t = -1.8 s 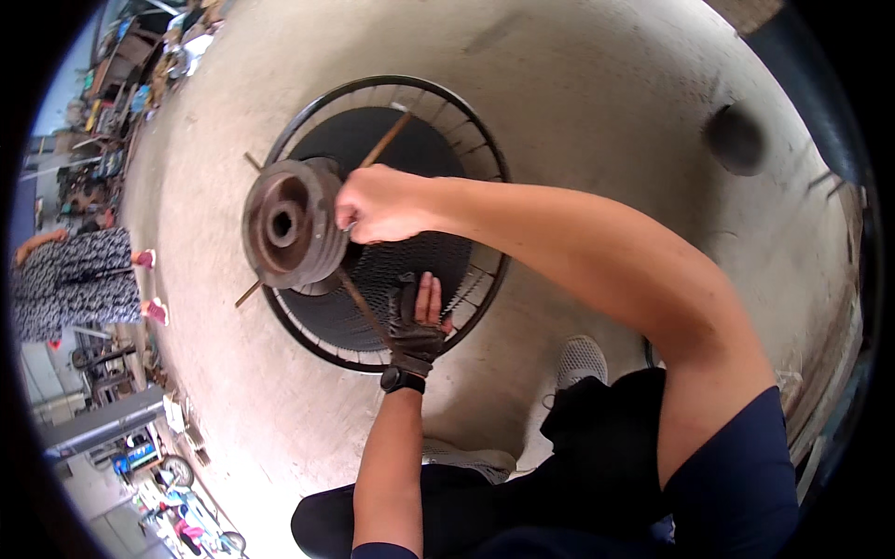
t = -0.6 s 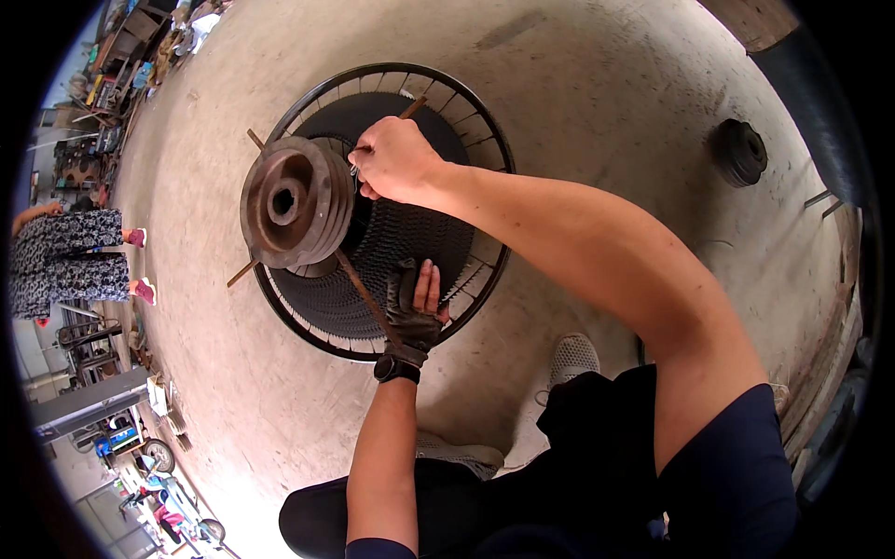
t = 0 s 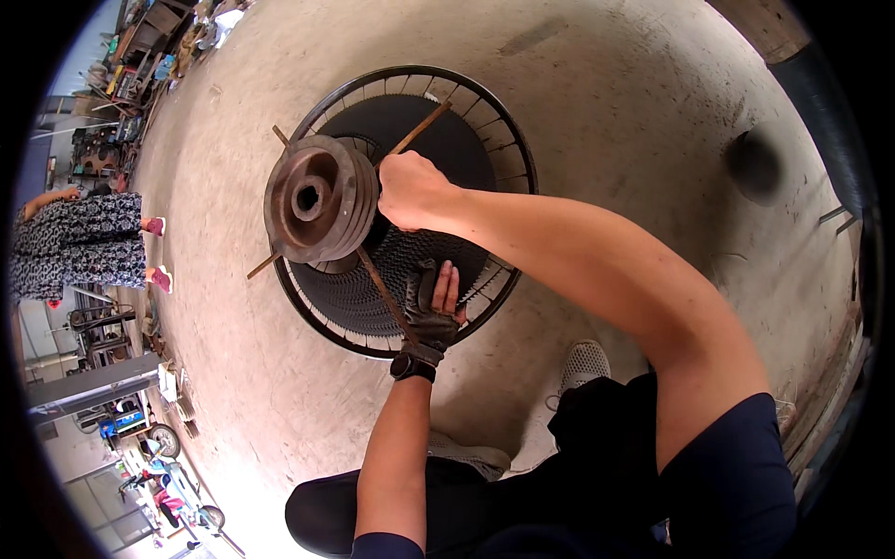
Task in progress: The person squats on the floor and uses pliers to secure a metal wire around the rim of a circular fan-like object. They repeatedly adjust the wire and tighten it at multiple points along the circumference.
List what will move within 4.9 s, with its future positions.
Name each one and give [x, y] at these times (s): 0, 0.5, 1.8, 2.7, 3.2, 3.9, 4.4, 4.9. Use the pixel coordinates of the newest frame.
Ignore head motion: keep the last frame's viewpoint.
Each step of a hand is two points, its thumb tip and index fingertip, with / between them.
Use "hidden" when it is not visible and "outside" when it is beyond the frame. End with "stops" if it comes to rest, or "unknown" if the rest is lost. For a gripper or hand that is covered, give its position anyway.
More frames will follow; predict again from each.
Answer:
thin metal wire: [389, 182] [397, 189] [585, 299] [578, 274] [562, 291] [526, 307] [526, 306] [499, 308]
left hand: [460, 308]/[456, 269] [463, 307]/[459, 269] [471, 303]/[467, 269] [470, 303]/[466, 267] [474, 300]/[489, 281] [487, 306]/[502, 282] [490, 307]/[507, 287] [492, 300]/[503, 284]
right hand: [399, 197]/[406, 203] [395, 152]/[397, 166] [683, 284]/[675, 277] [642, 267]/[629, 262] [588, 314]/[574, 301] [550, 338]/[536, 322] [539, 344]/[539, 334] [514, 327]/[495, 321]

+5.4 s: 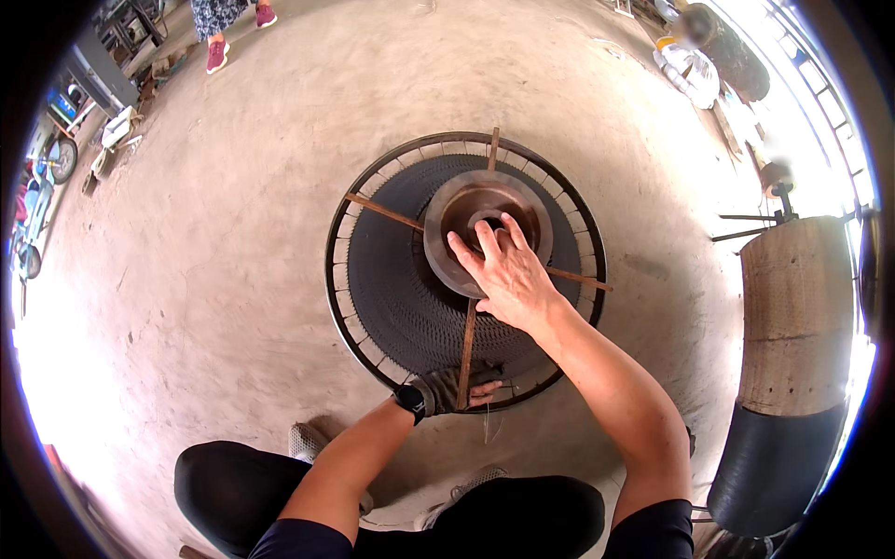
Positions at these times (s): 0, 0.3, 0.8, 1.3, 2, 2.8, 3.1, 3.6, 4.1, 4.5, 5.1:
large rusty metal pulley: [487, 226] [491, 230] [511, 273] [628, 430] [595, 450] stops
pair of thin wooden sticks: [470, 321] [470, 321] [470, 321] [470, 321] [470, 321] [689, 323] [666, 342] [619, 376] stops
left hand: [474, 384]/[496, 376] [475, 382]/[498, 375] [488, 397]/[507, 383] [464, 358]/[493, 359] [469, 388]/[486, 373] [478, 397]/[497, 389] [473, 386]/[491, 377] [488, 402]/[508, 394] [498, 398]/[511, 382] [495, 394]/[510, 384] [487, 396]/[504, 389]
right hand: [487, 297]/[458, 237] [488, 297]/[468, 240] [552, 328]/[535, 260] [614, 455]/[635, 417] [572, 371]/[587, 350] [654, 366]/[671, 355] [607, 347]/[615, 331] [519, 301]/[517, 302] [511, 299]/[513, 301] stops

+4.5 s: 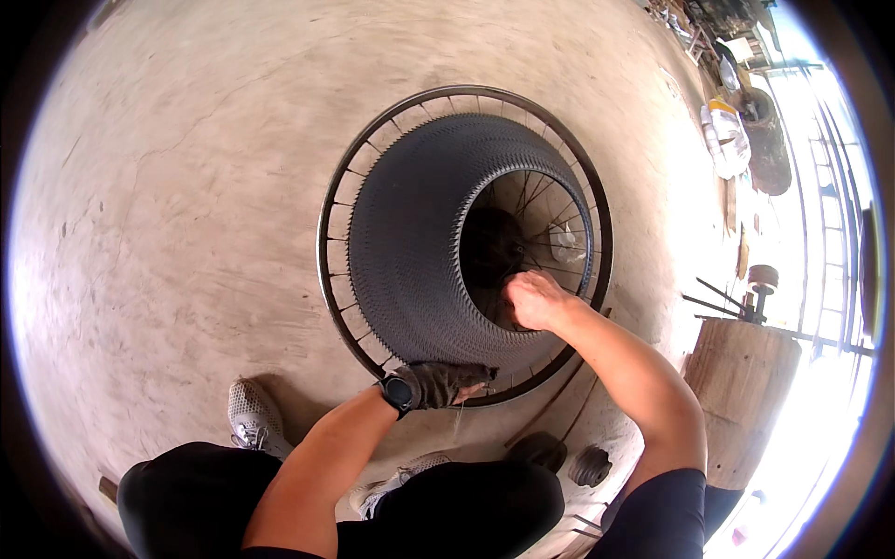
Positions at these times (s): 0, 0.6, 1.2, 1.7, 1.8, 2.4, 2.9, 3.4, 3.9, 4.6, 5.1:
thin metal wire: [460, 416] [465, 420] [512, 332] [503, 327] [497, 338] [445, 378] [455, 383] [474, 364] [475, 349] [470, 368] [489, 354]
left hand: [462, 384]/[480, 377] [454, 384]/[473, 381] [457, 389]/[478, 376] [459, 387]/[475, 379] [456, 385]/[474, 379] [443, 379]/[466, 381] [447, 377]/[458, 375] [450, 380]/[460, 377] [453, 381]/[478, 376] [452, 378]/[475, 368] [456, 378]/[482, 369]
right hand: [518, 305]/[520, 303] [532, 319]/[535, 317] [511, 364]/[517, 365] [496, 365]/[505, 355] [498, 384]/[510, 370] [456, 415]/[455, 417] [477, 412]/[467, 410] [494, 397]/[484, 396] [485, 389]/[482, 394] [486, 419]/[484, 411] [511, 389]/[508, 384]

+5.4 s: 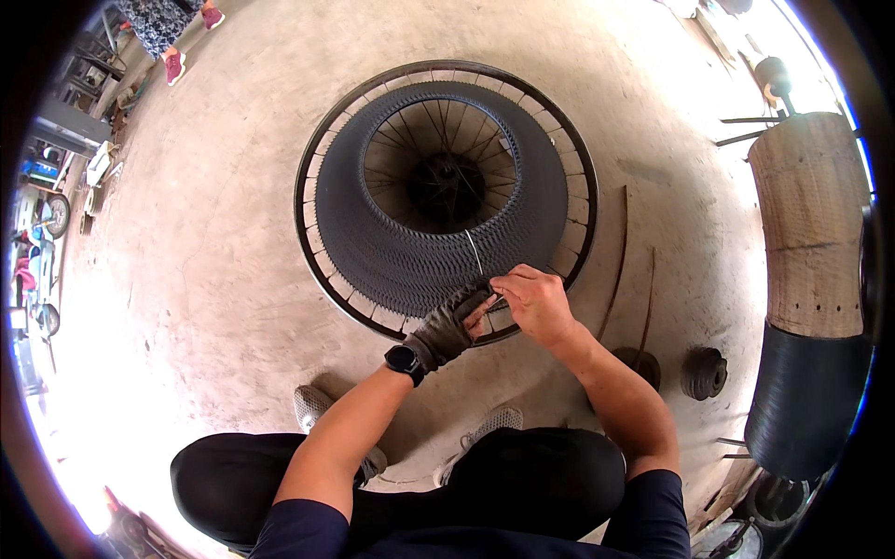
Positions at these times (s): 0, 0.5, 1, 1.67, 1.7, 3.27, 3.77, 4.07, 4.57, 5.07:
dark-handled pliers: hidden hidden hidden hidden hidden hidden [563, 450] [553, 446] [539, 400] [513, 318]
left hand: [481, 321]/[493, 296] [471, 260]/[461, 259] [465, 256]/[461, 256] [462, 259]/[464, 254] [462, 259]/[465, 254] [464, 266]/[469, 259] [447, 257]/[454, 249] [443, 217]/[443, 202] [479, 239]/[460, 238] [480, 249]/[470, 227]
right hand: [504, 289]/[497, 282] [498, 278]/[491, 276] [482, 264]/[485, 257] [477, 276]/[487, 268] [476, 278]/[485, 271] [494, 275]/[494, 270] [539, 469]/[544, 465] [535, 452]/[553, 459] [545, 451]/[545, 440] [529, 359]/[504, 338]

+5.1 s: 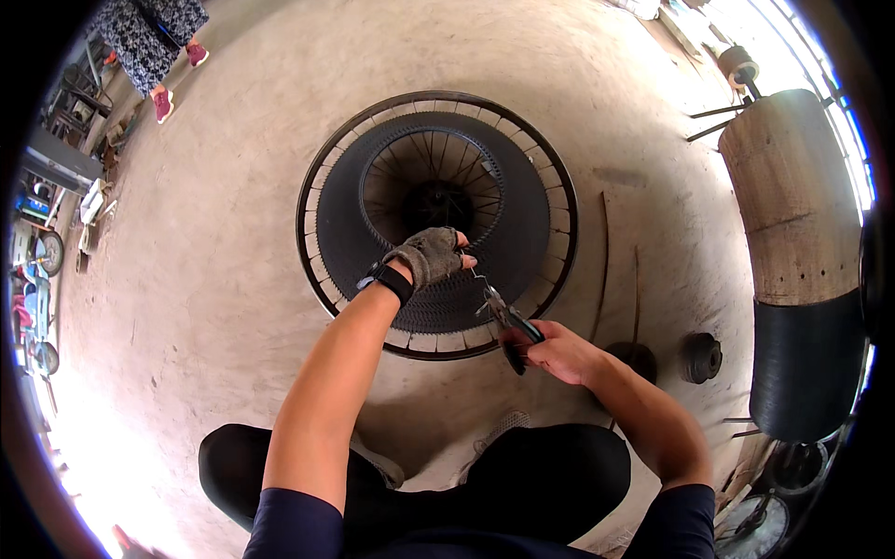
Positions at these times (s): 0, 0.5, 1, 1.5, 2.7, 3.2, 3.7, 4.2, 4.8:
thin metal wire: [481, 281] [475, 276] [487, 285] [484, 283] [498, 272] hidden hidden hidden hidden
dark-handled pliers: [509, 323] [502, 309] [516, 299] [517, 277] [544, 282] [527, 273] [529, 287] [527, 280] [524, 272]
left hand: [473, 264]/[462, 245] [474, 264]/[465, 246] [478, 265]/[468, 243] [482, 263]/[474, 242] [505, 258]/[522, 266] [513, 240]/[531, 253] [508, 254]/[537, 271] [469, 235]/[494, 249] [519, 283]/[522, 269]
right hand: [528, 357]/[503, 341] [518, 340]/[497, 328] [525, 317]/[519, 307] [541, 278]/[535, 255] [546, 303]/[550, 303] [541, 300]/[542, 263] [520, 302]/[516, 308] [497, 271]/[506, 260] [537, 298]/[547, 282]

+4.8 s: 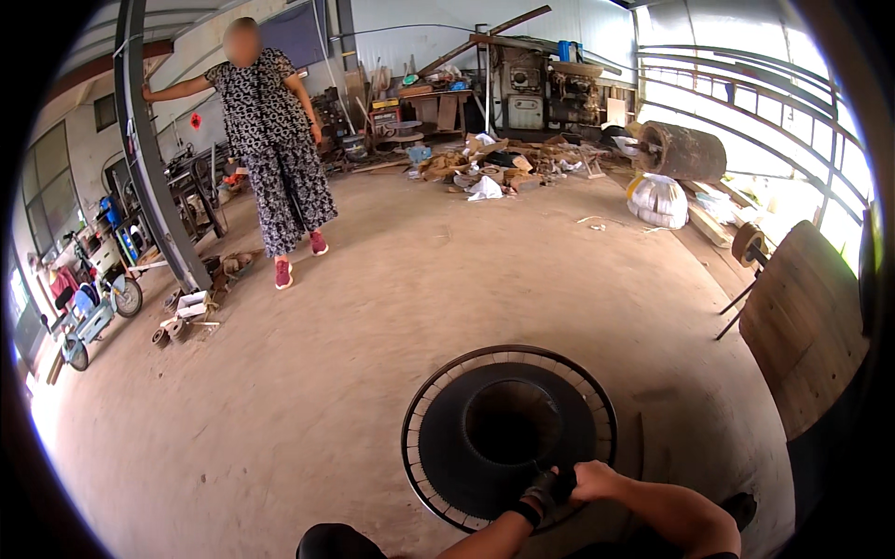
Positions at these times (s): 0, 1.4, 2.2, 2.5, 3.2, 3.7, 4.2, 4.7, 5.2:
dark-handled pliers: [566, 478] [555, 483] [555, 486] [554, 486] [557, 475] [557, 482] [569, 501] [580, 507] [548, 505]
left hand: [563, 489]/[566, 479] [543, 460]/[530, 463] [550, 468]/[534, 470] [552, 469]/[531, 468] [554, 454]/[537, 465] [552, 457]/[536, 464] [552, 455]/[533, 466] [546, 456]/[524, 465] [542, 456]/[520, 463]
right hand: [574, 494]/[582, 483] [572, 490]/[578, 492] [565, 496]/[576, 495] [570, 498]/[572, 504] [582, 477]/[580, 457] [565, 491]/[578, 480] [581, 524]/[577, 520] [582, 529]/[575, 525] [558, 531]/[543, 518]

